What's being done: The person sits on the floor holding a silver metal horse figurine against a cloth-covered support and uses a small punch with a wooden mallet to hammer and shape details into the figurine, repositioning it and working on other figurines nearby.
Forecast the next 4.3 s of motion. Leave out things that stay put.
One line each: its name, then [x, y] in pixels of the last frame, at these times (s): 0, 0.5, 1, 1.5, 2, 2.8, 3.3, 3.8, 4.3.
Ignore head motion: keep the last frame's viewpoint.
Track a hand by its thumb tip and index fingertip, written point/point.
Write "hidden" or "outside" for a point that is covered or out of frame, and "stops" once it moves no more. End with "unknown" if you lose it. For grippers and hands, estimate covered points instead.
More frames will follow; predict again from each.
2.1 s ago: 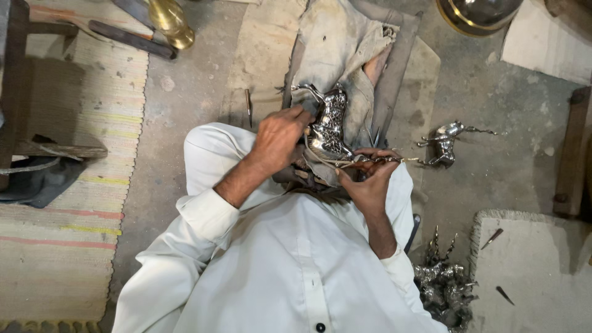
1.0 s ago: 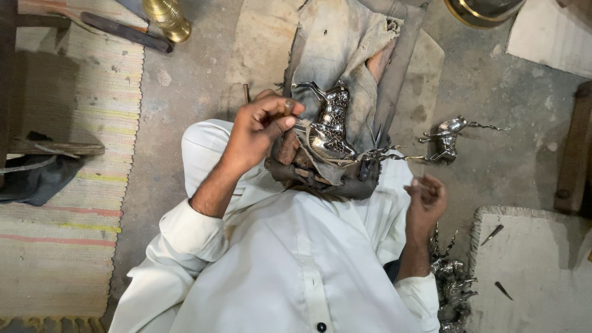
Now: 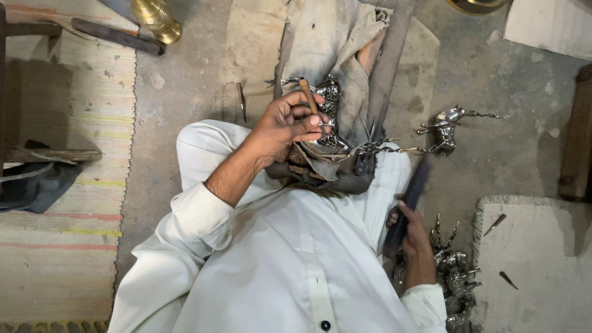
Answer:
small punch with orange-brown shaft: [310, 99] [317, 105] [343, 124] [343, 136] [351, 136] [352, 136] [355, 137] [355, 140] [350, 138]
dark flat wooden mallet stick: [408, 205] [400, 201] [455, 159] [438, 148] [440, 133] [439, 135] [450, 133] [438, 150] [436, 147]
left hand: [317, 121]/[321, 104] [323, 121]/[326, 109] [343, 140]/[342, 115] [335, 147]/[349, 126] [339, 146]/[347, 129] [334, 147]/[353, 127] [340, 147]/[358, 127] [347, 150]/[359, 133] [337, 143]/[356, 129]
right hand: [397, 199]/[394, 193] [391, 200]/[394, 195] [430, 179]/[432, 167] [434, 148]/[438, 133] [441, 144]/[445, 128] [441, 143]/[446, 130] [437, 144]/[451, 130] [440, 153]/[445, 140] [439, 157]/[447, 147]

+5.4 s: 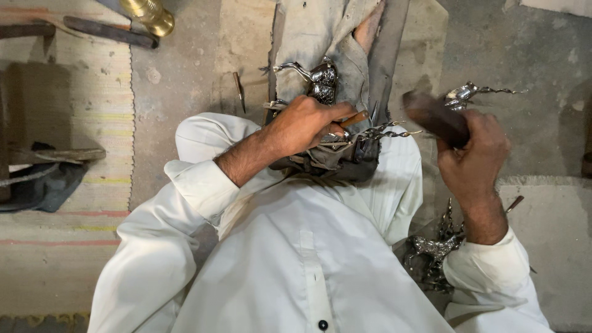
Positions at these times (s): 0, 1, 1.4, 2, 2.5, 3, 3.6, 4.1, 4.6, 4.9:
small punch with orange-brown shaft: [351, 121] [353, 119] [355, 118] [356, 120] [359, 121] [358, 122] [360, 125] [359, 120] [369, 119] [368, 125]
dark flat wooden mallet stick: [445, 124] [460, 114] [433, 123] [436, 129] [442, 136] [434, 144] [434, 148] [439, 144] [427, 139] [447, 150]
left hand: [343, 133]/[348, 114] [345, 131]/[349, 114] [345, 129]/[352, 111] [345, 131]/[358, 110] [343, 129]/[360, 111] [340, 127]/[364, 113] [341, 128]/[364, 114] [343, 128]/[365, 111] [361, 135]/[371, 112] [360, 138]/[370, 117]
right hand: [444, 139]/[448, 124] [429, 125]/[443, 119] [440, 137]/[445, 119] [433, 140]/[443, 129] [435, 140]/[449, 130] [434, 149]/[445, 136] [437, 157]/[442, 142] [439, 155]/[451, 140] [416, 163]/[428, 151] [437, 150]/[455, 142]

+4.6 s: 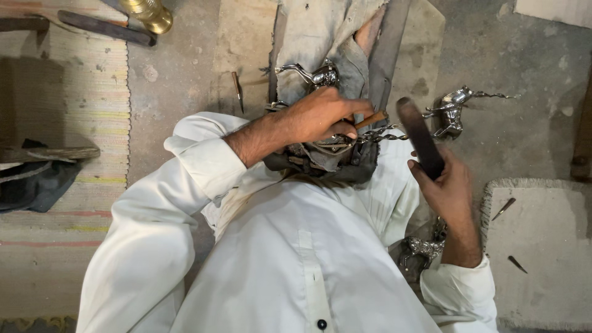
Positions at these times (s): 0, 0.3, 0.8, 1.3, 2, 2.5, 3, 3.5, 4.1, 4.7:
dark flat wooden mallet stick: [423, 142] [443, 153] [438, 152] [460, 147] [447, 157] [447, 140] [440, 146] [462, 151] [457, 147] [475, 123]
left hand: [359, 137]/[369, 114] [358, 139]/[368, 118] [357, 139]/[367, 119] [358, 137]/[368, 118] [358, 143]/[371, 122] [360, 136]/[374, 114] [359, 139]/[375, 116] [358, 140]/[377, 115] [361, 140]/[384, 113] [361, 134]/[369, 111]
right hand: [412, 165]/[424, 153] [433, 152]/[451, 144] [438, 160]/[448, 150] [441, 163]/[452, 147] [433, 163]/[447, 151] [439, 159]/[452, 143] [436, 162]/[450, 147] [433, 159]/[449, 156] [434, 166]/[446, 154] [434, 145]/[448, 136]

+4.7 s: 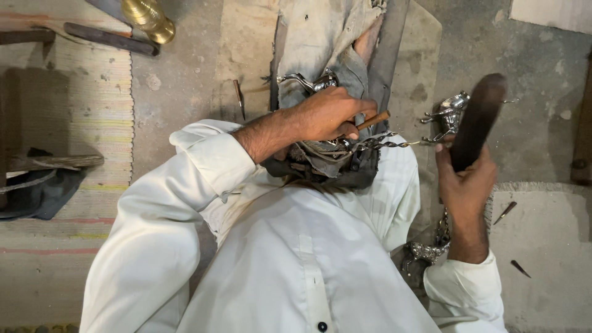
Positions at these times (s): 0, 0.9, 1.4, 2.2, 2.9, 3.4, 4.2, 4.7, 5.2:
dark flat wooden mallet stick: [474, 128] [454, 111] [452, 123] [444, 123] [416, 128] [418, 132] [405, 129] [425, 125] [454, 128]
left hand: [361, 139]/[369, 117] [356, 139]/[368, 116] [360, 140]/[366, 119] [356, 144]/[371, 120] [354, 141]/[367, 116] [356, 142]/[374, 116] [352, 134]/[370, 110] stops
right hand: [434, 149]/[447, 141] [427, 132]/[437, 119] [428, 129]/[441, 125] [428, 137]/[439, 124] [407, 151]/[412, 135] [425, 144]/[434, 127] [401, 147]/[411, 135] [415, 142]/[425, 131] [414, 143]/[427, 135]

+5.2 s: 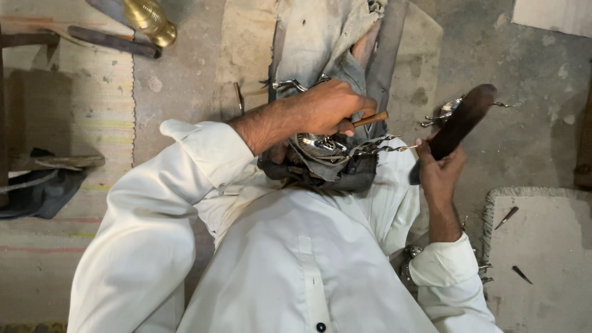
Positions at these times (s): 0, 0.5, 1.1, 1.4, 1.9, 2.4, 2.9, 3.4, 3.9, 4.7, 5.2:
small punch with orange-brown shaft: [366, 120] [366, 122] [367, 119] [367, 115] [367, 117] [370, 122] [368, 125] [367, 123] [358, 93] [352, 94] [353, 97]
dark flat wooden mallet stick: [454, 132] [412, 135] [451, 124] [436, 127] [434, 128] [450, 137] [416, 146] [434, 146] [418, 134] [434, 100] [433, 81]
left hand: [353, 137]/[363, 117] [351, 137]/[365, 117] [352, 136]/[367, 114] [351, 134]/[361, 113] [351, 134]/[364, 116] [351, 135]/[370, 118] [347, 134]/[371, 122] [347, 136]/[369, 119] [349, 114]/[355, 90] [348, 115]/[350, 85] [350, 118]/[355, 87]
right hand: [415, 146]/[427, 138] [416, 151]/[425, 132] [418, 145]/[431, 132] [415, 140]/[424, 136] [416, 147]/[426, 137] [410, 148]/[422, 144] [409, 147]/[419, 144] [417, 148]/[428, 145] [409, 158]/[417, 147] [427, 112]/[434, 91] [432, 111]/[441, 94]

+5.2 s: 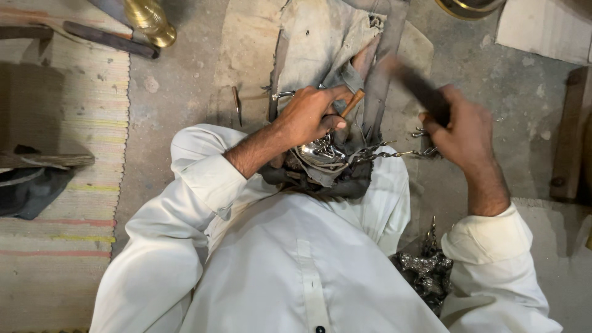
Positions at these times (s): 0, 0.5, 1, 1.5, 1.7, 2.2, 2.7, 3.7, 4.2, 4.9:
small punch with orange-brown shaft: [350, 106] [351, 109] [352, 112] [353, 114] [354, 115] [353, 119] [353, 121] [339, 103] [325, 113] [326, 114]
dark flat wooden mallet stick: [425, 94] [433, 96] [444, 96] [436, 106] [446, 99] [419, 130] [417, 132] [417, 138] [407, 115] [407, 76]
left hand: [345, 126]/[351, 96] [344, 128]/[353, 99] [344, 129]/[356, 102] [343, 129]/[357, 105] [344, 132]/[356, 106] [342, 136]/[357, 112] [340, 137]/[358, 112] [338, 121]/[340, 95] [331, 127]/[318, 106] [331, 127]/[319, 106]
right hand: [423, 122]/[432, 106] [425, 122]/[434, 109] [424, 125]/[436, 116] [416, 133]/[429, 119] [416, 133]/[428, 120] [422, 143]/[427, 128] [418, 144]/[428, 130] [415, 152]/[423, 137] [398, 127]/[409, 117] [409, 86]/[416, 78]

